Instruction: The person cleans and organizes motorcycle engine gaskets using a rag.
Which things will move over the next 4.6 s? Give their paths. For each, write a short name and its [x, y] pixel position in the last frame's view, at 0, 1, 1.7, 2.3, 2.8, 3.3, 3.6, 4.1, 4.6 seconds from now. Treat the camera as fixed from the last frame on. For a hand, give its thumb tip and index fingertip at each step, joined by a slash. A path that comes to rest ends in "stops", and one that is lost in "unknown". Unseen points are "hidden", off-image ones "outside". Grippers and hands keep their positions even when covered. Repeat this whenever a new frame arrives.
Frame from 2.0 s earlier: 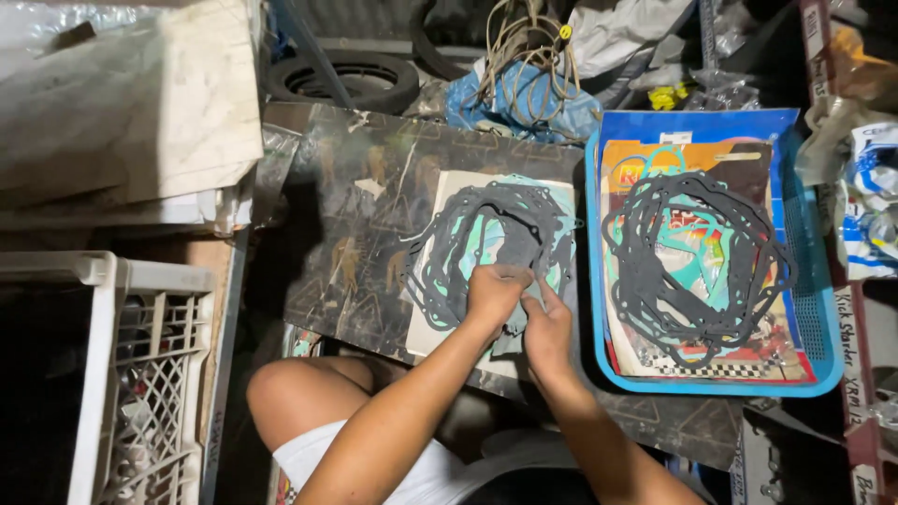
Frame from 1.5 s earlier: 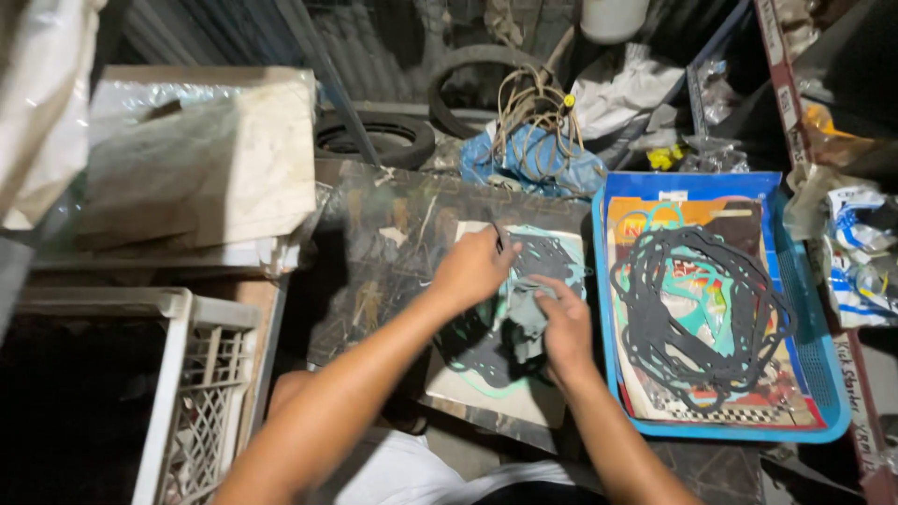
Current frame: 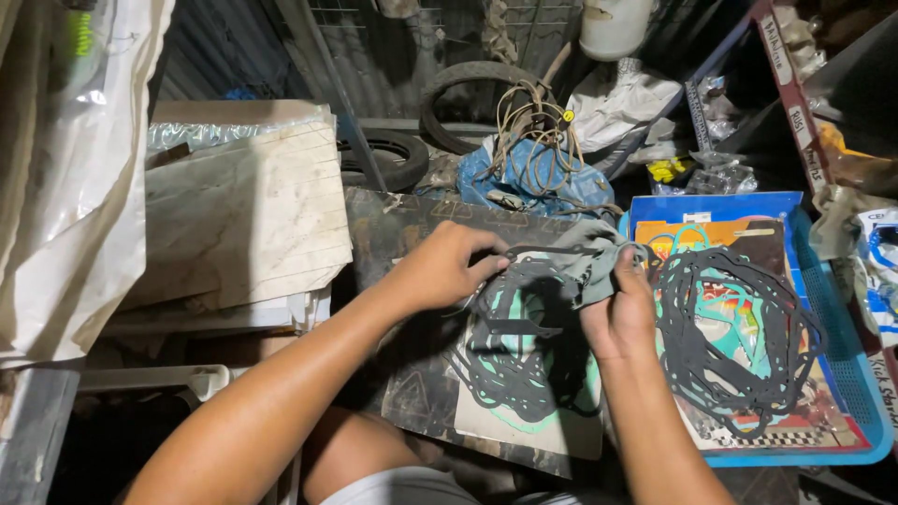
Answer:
grey-green cloth rag: [593, 261] [532, 264] [532, 271] [536, 274] [538, 271] [575, 255] [577, 255] [533, 258] [544, 251]
black engine gasket: [526, 288] [521, 292] [524, 288] [524, 293] [534, 284] [582, 259] [592, 264] [582, 286] [575, 278]
left hand: [506, 264]/[505, 255] [528, 266]/[519, 268] [526, 275]/[520, 273] [529, 272]/[520, 273] [534, 271]/[531, 268] [529, 253]/[518, 265] [540, 270]/[533, 252] [520, 259]/[521, 252] [517, 252]/[511, 249]
right hand: [627, 247]/[603, 235] [556, 257]/[537, 251] [547, 268]/[536, 267] [556, 261]/[544, 260] [560, 264]/[545, 256] [610, 251]/[591, 237] [600, 255]/[595, 235] [544, 267]/[545, 256] [579, 273]/[569, 271]

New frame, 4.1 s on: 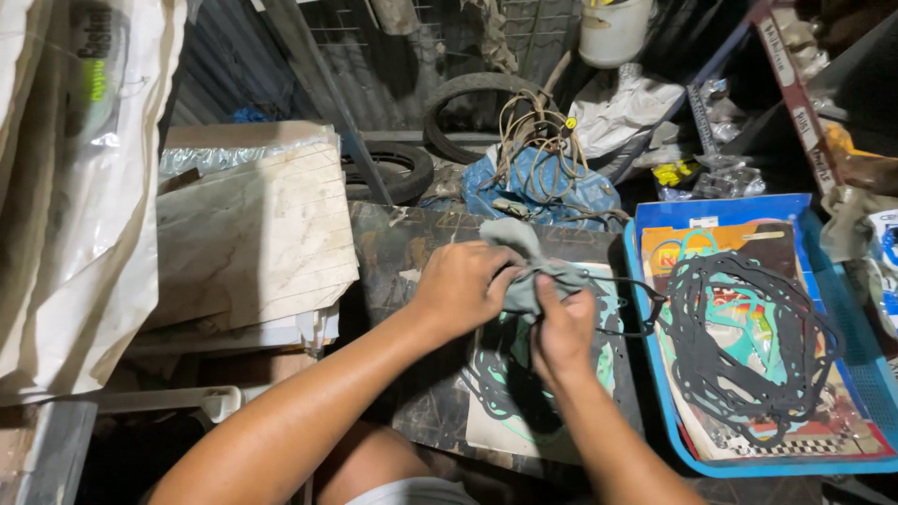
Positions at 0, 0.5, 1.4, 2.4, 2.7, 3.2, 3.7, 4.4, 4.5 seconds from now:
grey-green cloth rag: [529, 271] [541, 263] [527, 273] [528, 269] [548, 263] [619, 266] [617, 282] [556, 288] [544, 292]
black engine gasket: [578, 297] [572, 289] [567, 292] [519, 303] [517, 298] [517, 281] [519, 284] [517, 292] [513, 295]
left hand: [514, 273]/[515, 266] [512, 266]/[506, 263] [525, 300]/[510, 291] [518, 287]/[507, 283] [509, 273]/[500, 267] [494, 273]/[499, 256] [496, 281]/[502, 259] [523, 289]/[516, 267] [521, 294]/[518, 273]
right hand: [540, 280]/[541, 268] [577, 283]/[567, 281] [545, 284]/[535, 275] [549, 272]/[534, 264] [584, 260]/[558, 249] [648, 256]/[648, 239] [660, 257]/[680, 233] [551, 291]/[553, 277] [535, 296]/[540, 281]

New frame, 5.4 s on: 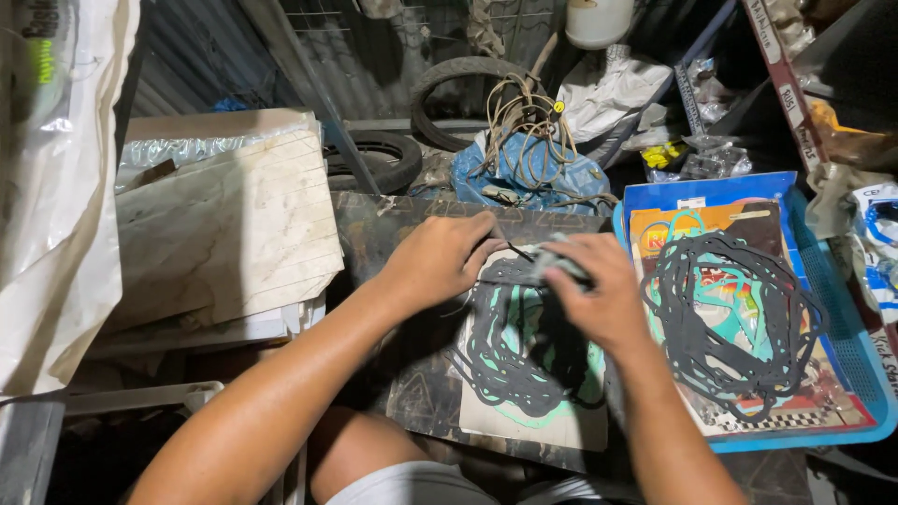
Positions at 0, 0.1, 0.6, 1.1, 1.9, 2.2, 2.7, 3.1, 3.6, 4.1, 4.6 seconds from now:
grey-green cloth rag: [557, 264] [548, 264] [605, 265] [559, 273] [567, 298] [533, 270] [541, 296] [545, 264] [550, 274] [516, 278] [535, 297]
black engine gasket: [498, 264] [497, 263] [500, 259] [494, 258] [483, 275] [490, 281] [487, 276] [489, 275] [486, 261] stops
left hand: [500, 246]/[488, 237] [500, 243]/[489, 234] [484, 215]/[477, 215] [494, 228]/[477, 211] [487, 252]/[486, 243] [494, 270]/[501, 251] [493, 237]/[486, 230] [493, 240]/[490, 233] [477, 218]/[480, 210] [485, 219]/[483, 217] [491, 237]/[478, 207]
right hand: [550, 274]/[552, 245] [543, 271]/[548, 254] [610, 260]/[607, 245] [563, 267]/[569, 258] [557, 298]/[559, 287] [522, 274]/[524, 250] [543, 304]/[544, 295] [537, 274]/[543, 247] [545, 291]/[545, 285] [524, 282]/[536, 244] [529, 284]/[537, 273]

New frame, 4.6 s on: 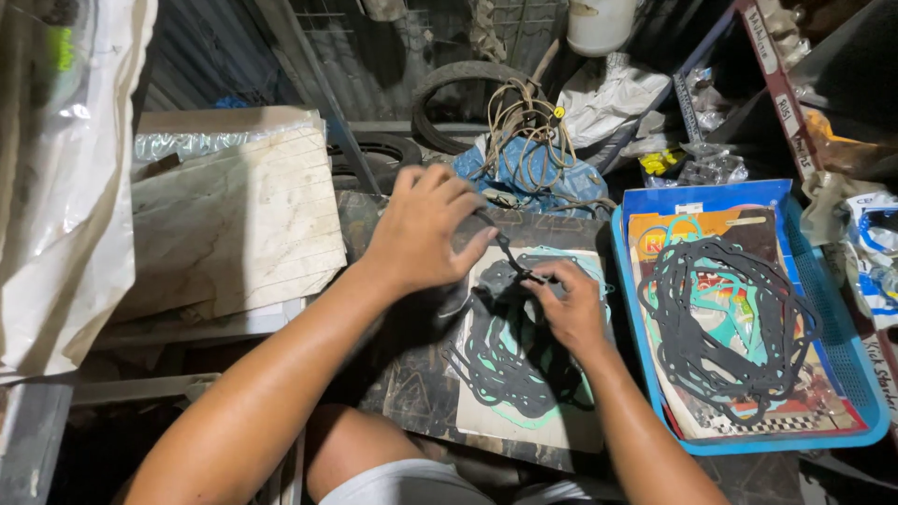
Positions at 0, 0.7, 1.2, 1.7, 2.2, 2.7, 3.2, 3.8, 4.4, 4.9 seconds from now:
grey-green cloth rag: [533, 297] [524, 271] [556, 286] [502, 289] [503, 290] [523, 282] [593, 331] [765, 425] [651, 359] [564, 349]
black engine gasket: [485, 264] [474, 284] [471, 293] [467, 303] [466, 307] [460, 293] [515, 285] [718, 335] [720, 313] [720, 313]
left hand: [491, 237]/[478, 206] [480, 272]/[482, 268] [483, 281]/[475, 270] [491, 283]/[480, 275] [477, 286]/[484, 276] [481, 263]/[466, 254] [507, 257]/[496, 252] [773, 319]/[791, 290] [552, 311]/[548, 304] [534, 333]/[516, 313]
right hand: [528, 284]/[536, 273] [537, 265]/[533, 255] [580, 247]/[578, 259] [525, 287]/[498, 276] [511, 297]/[513, 286] [531, 296]/[536, 297] [613, 318]/[609, 290] [777, 371]/[767, 365] [674, 332]/[658, 322] [576, 349]/[581, 324]

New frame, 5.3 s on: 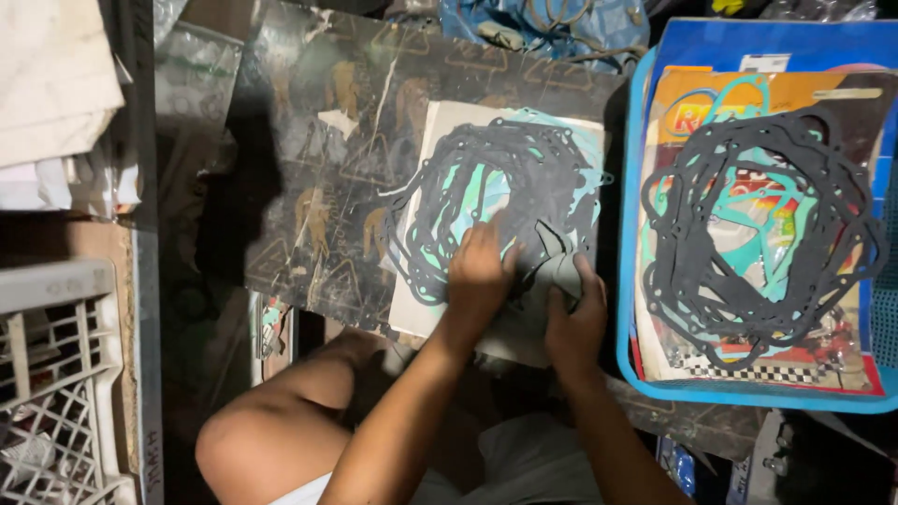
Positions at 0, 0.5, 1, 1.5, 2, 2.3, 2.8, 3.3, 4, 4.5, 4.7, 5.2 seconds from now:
grey-green cloth rag: [551, 275] [545, 276] [559, 249] [548, 212] [542, 186] [543, 156] [454, 154] [570, 174] [439, 140] [437, 223] [462, 218] [623, 157]
black engine gasket: [494, 208] [500, 208] [488, 234] [469, 243] [432, 259] [402, 266] [406, 244] [455, 215] [412, 210] [374, 201] [377, 203] [371, 195]
left hand: [523, 246]/[499, 212] [529, 251]/[512, 223] [493, 224]/[460, 196] [464, 172]/[484, 169] [461, 239]/[471, 218] [423, 211]/[463, 207] [446, 191]/[495, 164] [435, 176]/[471, 160] [422, 203]/[417, 190] [392, 203]/[410, 188] [407, 194]/[409, 179] [389, 146]/[387, 138]
right hand: [556, 289]/[578, 257] [557, 281]/[578, 244] [597, 247]/[606, 203] [621, 220]/[618, 145] [525, 204]/[564, 141] [525, 181]/[554, 136] [456, 225]/[452, 195] [595, 175]/[638, 161] [493, 181]/[492, 152] [435, 220]/[442, 199] [467, 209]/[474, 197] [757, 114]/[705, 113]

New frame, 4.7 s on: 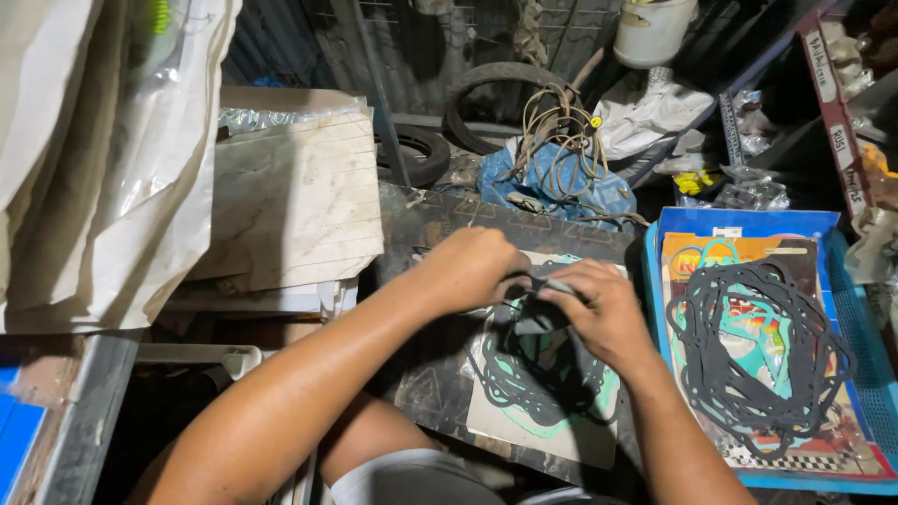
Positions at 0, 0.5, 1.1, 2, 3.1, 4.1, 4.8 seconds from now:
grey-green cloth rag: [544, 302] [628, 265] [524, 256] [632, 250] [561, 304] [565, 302] [555, 320]
black engine gasket: [494, 295] [491, 290] [484, 288] [485, 286] [495, 299] [523, 263] [513, 295]
left hand: [521, 287]/[518, 279] [509, 262]/[502, 258] [500, 281]/[510, 269] [506, 251]/[491, 247] [513, 271]/[503, 266] [525, 235]/[520, 233] [537, 265]/[525, 266]
right hand: [548, 296]/[550, 289] [690, 243]/[666, 243] [532, 278]/[534, 253] [693, 242]/[677, 247] [585, 288]/[587, 286] [605, 289]/[606, 276] [575, 292]/[576, 284]

